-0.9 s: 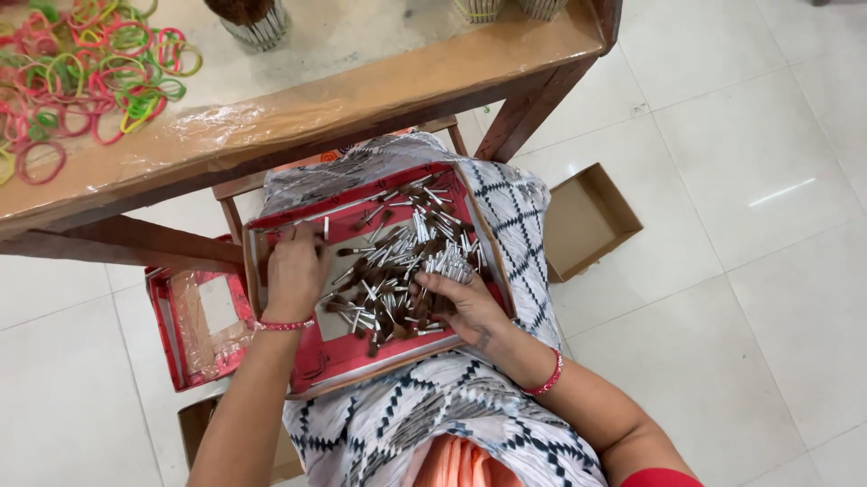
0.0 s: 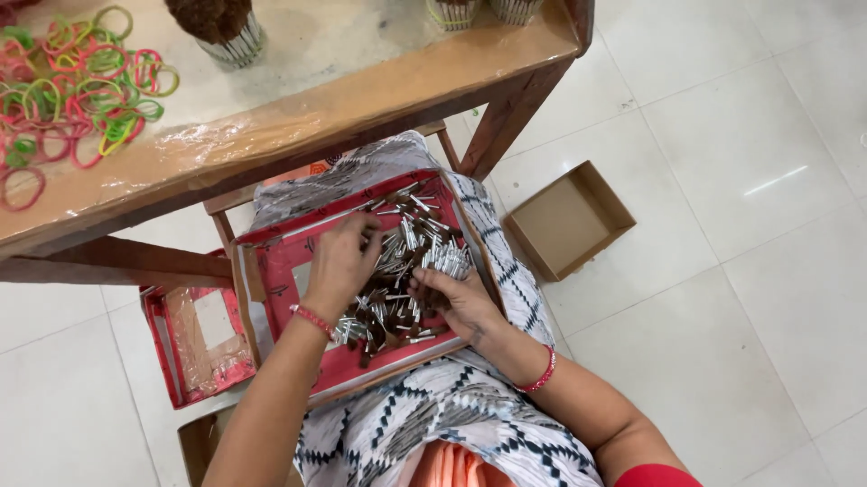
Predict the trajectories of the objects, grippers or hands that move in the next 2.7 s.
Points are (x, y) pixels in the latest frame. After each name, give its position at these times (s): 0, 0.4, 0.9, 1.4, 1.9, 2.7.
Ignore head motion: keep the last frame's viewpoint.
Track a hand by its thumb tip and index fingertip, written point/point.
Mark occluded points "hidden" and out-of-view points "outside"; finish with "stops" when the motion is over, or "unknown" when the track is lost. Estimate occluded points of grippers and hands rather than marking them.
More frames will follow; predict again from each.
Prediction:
bundle of brown-bristled brush heads: (440, 271) (439, 270) (423, 285) (423, 296) (432, 306) (453, 275)
left hand: (385, 241)/(385, 228) (406, 280)/(413, 261) (399, 268)/(401, 251) (430, 331)/(420, 249) (426, 288)/(431, 253) (424, 269)/(422, 248)
right hand: (425, 274)/(424, 264) (428, 271)/(420, 267) (409, 299)/(403, 283) (410, 303)/(403, 275) (420, 321)/(411, 303) (442, 279)/(435, 270)

